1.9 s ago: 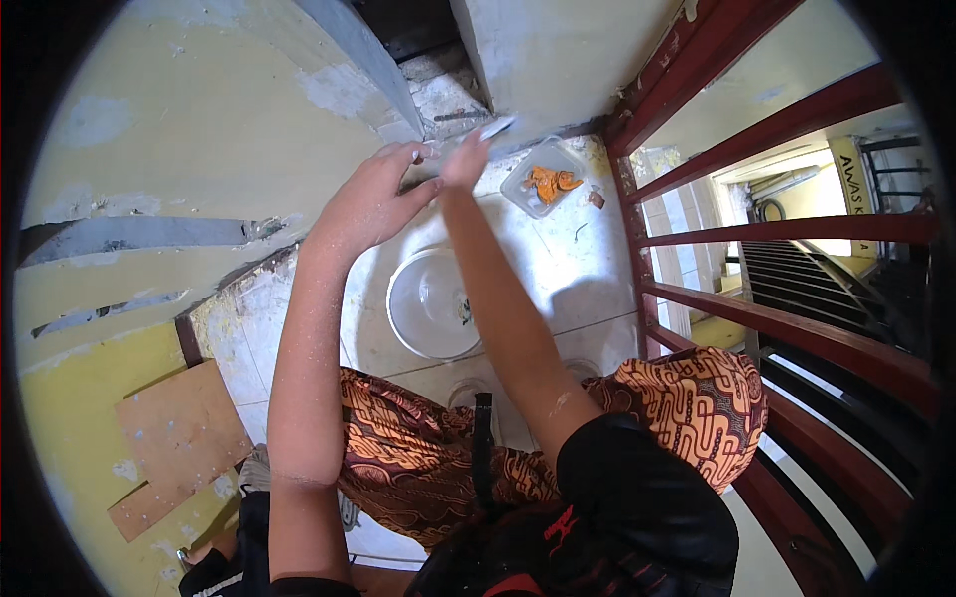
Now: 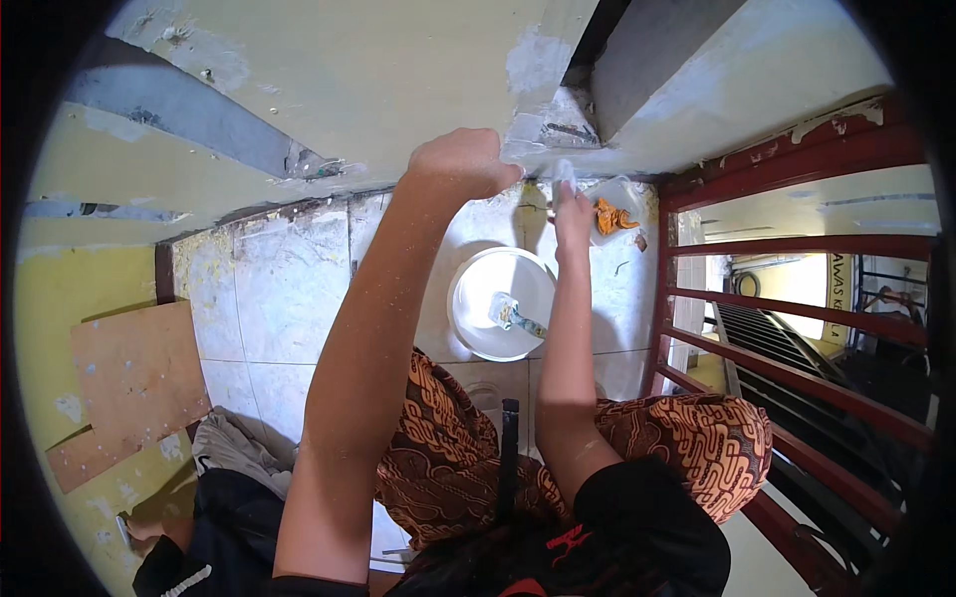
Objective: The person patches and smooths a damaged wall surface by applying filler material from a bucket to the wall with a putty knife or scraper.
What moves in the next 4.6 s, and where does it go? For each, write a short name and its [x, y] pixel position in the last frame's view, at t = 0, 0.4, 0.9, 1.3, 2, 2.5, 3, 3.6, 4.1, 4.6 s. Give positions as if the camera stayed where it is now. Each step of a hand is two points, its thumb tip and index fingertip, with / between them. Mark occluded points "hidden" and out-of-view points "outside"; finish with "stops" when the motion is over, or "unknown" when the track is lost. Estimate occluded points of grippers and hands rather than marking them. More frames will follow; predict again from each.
folded piece of grey sandpaper: [565, 175] [552, 158] [505, 160] [497, 189] [514, 143] [534, 139] [502, 158] [514, 139] [467, 159] [540, 117]
left hand: [518, 177]/[483, 150] [528, 175]/[490, 150] [481, 178]/[461, 177] [452, 194]/[458, 195] [484, 201]/[496, 179] [535, 141]/[542, 129] [508, 131]/[503, 137] [537, 149]/[526, 137] [492, 157]/[480, 150] [567, 137]/[555, 120]
right hand: [560, 182]/[554, 186] [512, 155]/[513, 146] [517, 187]/[520, 186] [542, 206]/[526, 201] [561, 148]/[519, 138] [571, 164]/[560, 150] [574, 16]/outside outside outside outside

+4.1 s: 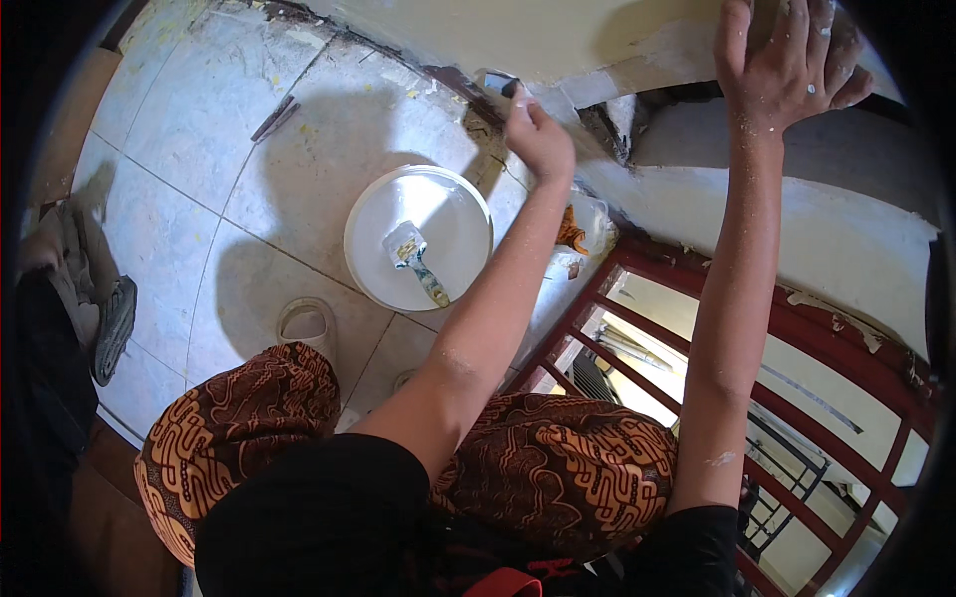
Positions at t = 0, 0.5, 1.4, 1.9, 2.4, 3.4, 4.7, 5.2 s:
folded piece of grey sandpaper: [499, 85] [613, 106] [539, 102] [601, 82] [702, 48] [758, 117] [673, 74] [608, 45]
left hand: [525, 101]/[517, 87] [621, 143]/[622, 120] [568, 124]/[561, 106] [629, 95]/[622, 78] [704, 26]/[667, 3] [604, 30]/[581, 4] [649, 16]/[638, 5] [647, 15]/[633, 1]

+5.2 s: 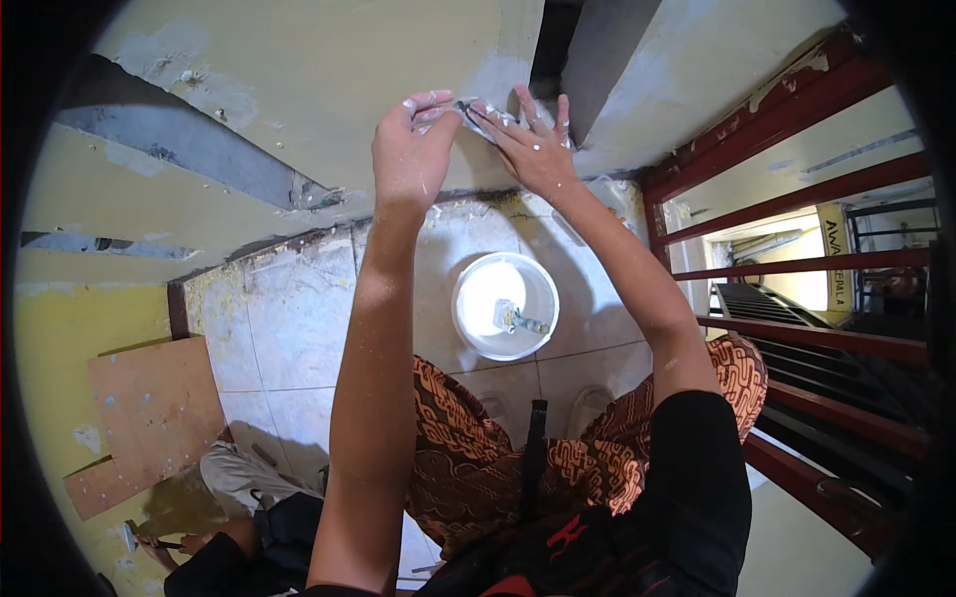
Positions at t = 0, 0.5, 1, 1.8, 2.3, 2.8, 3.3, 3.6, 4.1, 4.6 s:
folded piece of grey sandpaper: [472, 116] [493, 76] [493, 109] outside outside hidden outside outside outside outside
left hand: [449, 114]/[441, 103] [463, 103]/[457, 93] [460, 95]/[452, 82] [402, 45]/[342, 12] [404, 64]/[332, 17] [418, 67]/[335, 14] [450, 64]/outside [459, 69]/outside [477, 56]/outside [477, 64]/outside
right hand: [496, 141]/[475, 111] [526, 114]/[494, 88] [546, 112]/[497, 105] outside outside outside outside outside outside outside

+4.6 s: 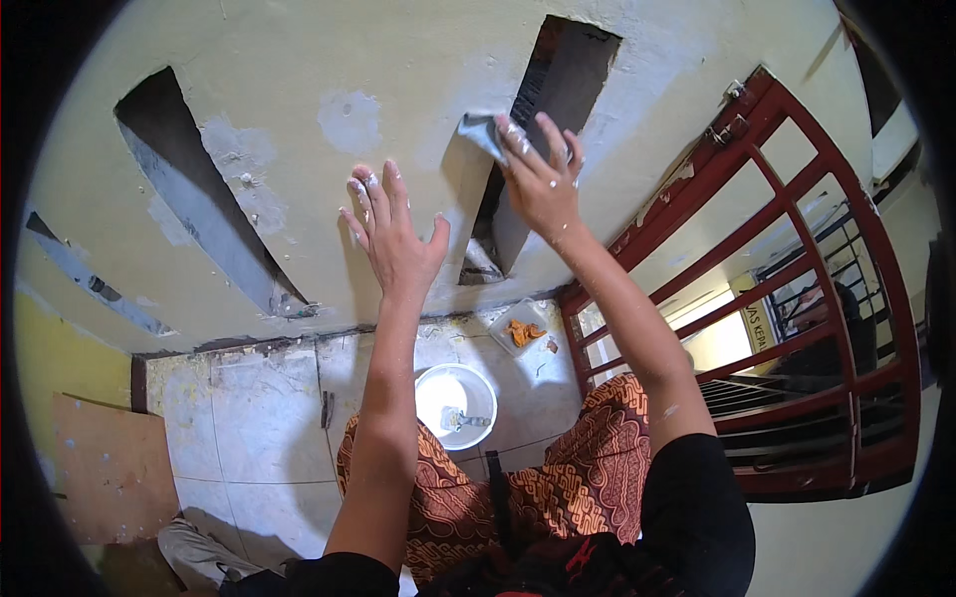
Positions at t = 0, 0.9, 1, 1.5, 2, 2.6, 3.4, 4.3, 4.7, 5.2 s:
folded piece of grey sandpaper: [482, 133] [503, 252] [507, 253] [518, 252] [530, 245] [495, 77] [485, 141] [480, 92] [400, 173] [348, 152]
left hand: [437, 218]/[388, 163] [484, 248]/[485, 244] [486, 247]/[489, 246] [495, 258]/[494, 260] [475, 237]/[470, 229] [439, 221]/[377, 181] [439, 222]/[375, 180] [434, 223]/[372, 178] [363, 220]/[310, 196] [374, 219]/[297, 198]
right hand: [507, 165]/[500, 139] [522, 254]/[499, 254] [530, 253]/[504, 252] [555, 242]/[517, 246] [541, 255]/[521, 239] [464, 126]/[477, 88] [467, 160]/[480, 128] [473, 131]/[479, 96] [432, 198]/[414, 166] [388, 136]/[345, 131]

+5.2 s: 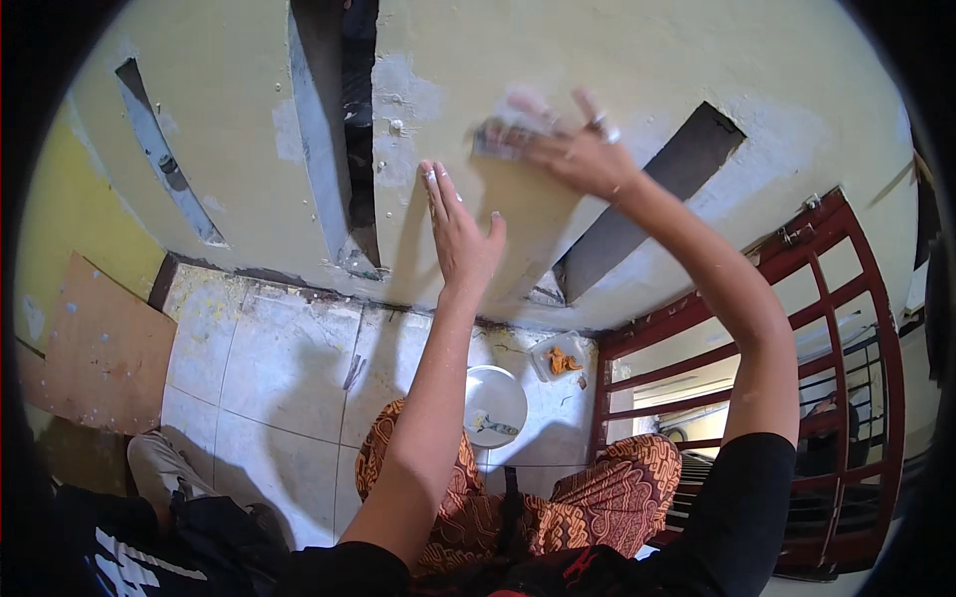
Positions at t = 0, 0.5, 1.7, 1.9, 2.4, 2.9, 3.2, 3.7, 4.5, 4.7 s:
folded piece of grey sandpaper: [499, 140] [490, 158] [539, 65] [433, 61] [402, 138] [405, 160] [425, 279] [516, 257] [491, 278] [491, 276]
left hand: [494, 210]/[432, 161] [493, 219]/[434, 161] [483, 223]/[420, 171] [465, 230]/[395, 191] [444, 235]/[374, 205] [414, 243]/[345, 209] [393, 257]/[341, 219] [445, 268]/[442, 247] [484, 277]/[479, 263] [482, 276]/[466, 251]
right hand: [539, 142]/[505, 121] [537, 153]/[496, 143] [554, 115]/[526, 86] [474, 107]/[437, 80] [445, 135]/[408, 138] [442, 170]/[404, 162] [450, 303]/[432, 281] [532, 253]/[507, 258] [517, 266]/[493, 272] [507, 274]/[494, 285]

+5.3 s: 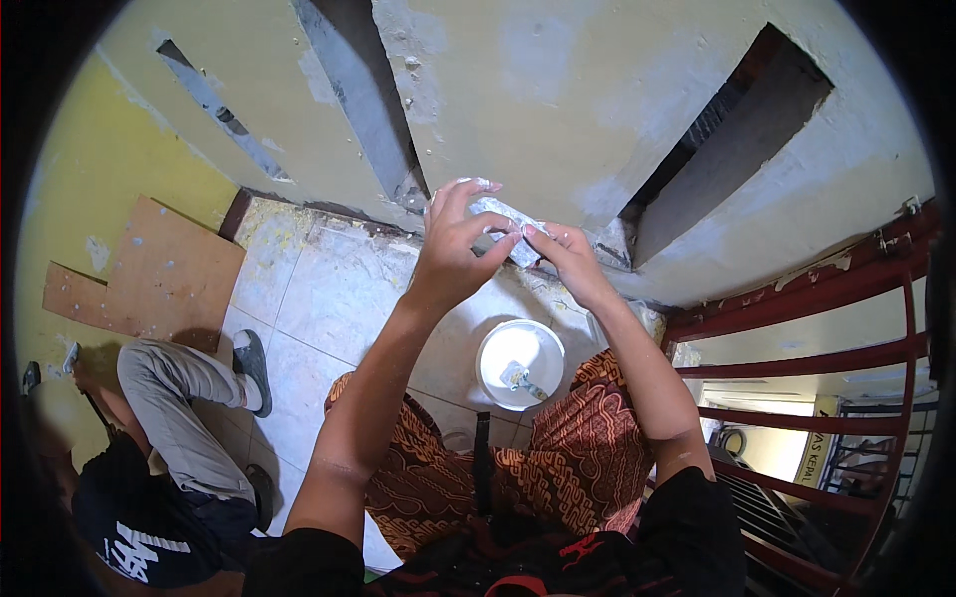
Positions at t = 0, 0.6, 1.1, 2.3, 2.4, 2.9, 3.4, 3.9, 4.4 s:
folded piece of grey sandpaper: [511, 230] [507, 225] [495, 228] [520, 202] [514, 204] [517, 257] [517, 239] outside [455, 41]
left hand: [512, 238]/[506, 228] [511, 236]/[504, 226] [503, 238]/[498, 229] [492, 207]/[500, 203] [492, 204]/[499, 198] [503, 243]/[507, 231] [507, 242]/[506, 229] [484, 153]/[437, 132] [503, 156]/[416, 132]
right hand: [529, 229]/[514, 242] [534, 218]/[510, 232] [521, 227]/[502, 240] [521, 236]/[514, 228] [521, 244]/[515, 238] [563, 224]/[520, 239] [530, 239]/[507, 247] [484, 24]/[431, 9] [496, 41]/[448, 35]

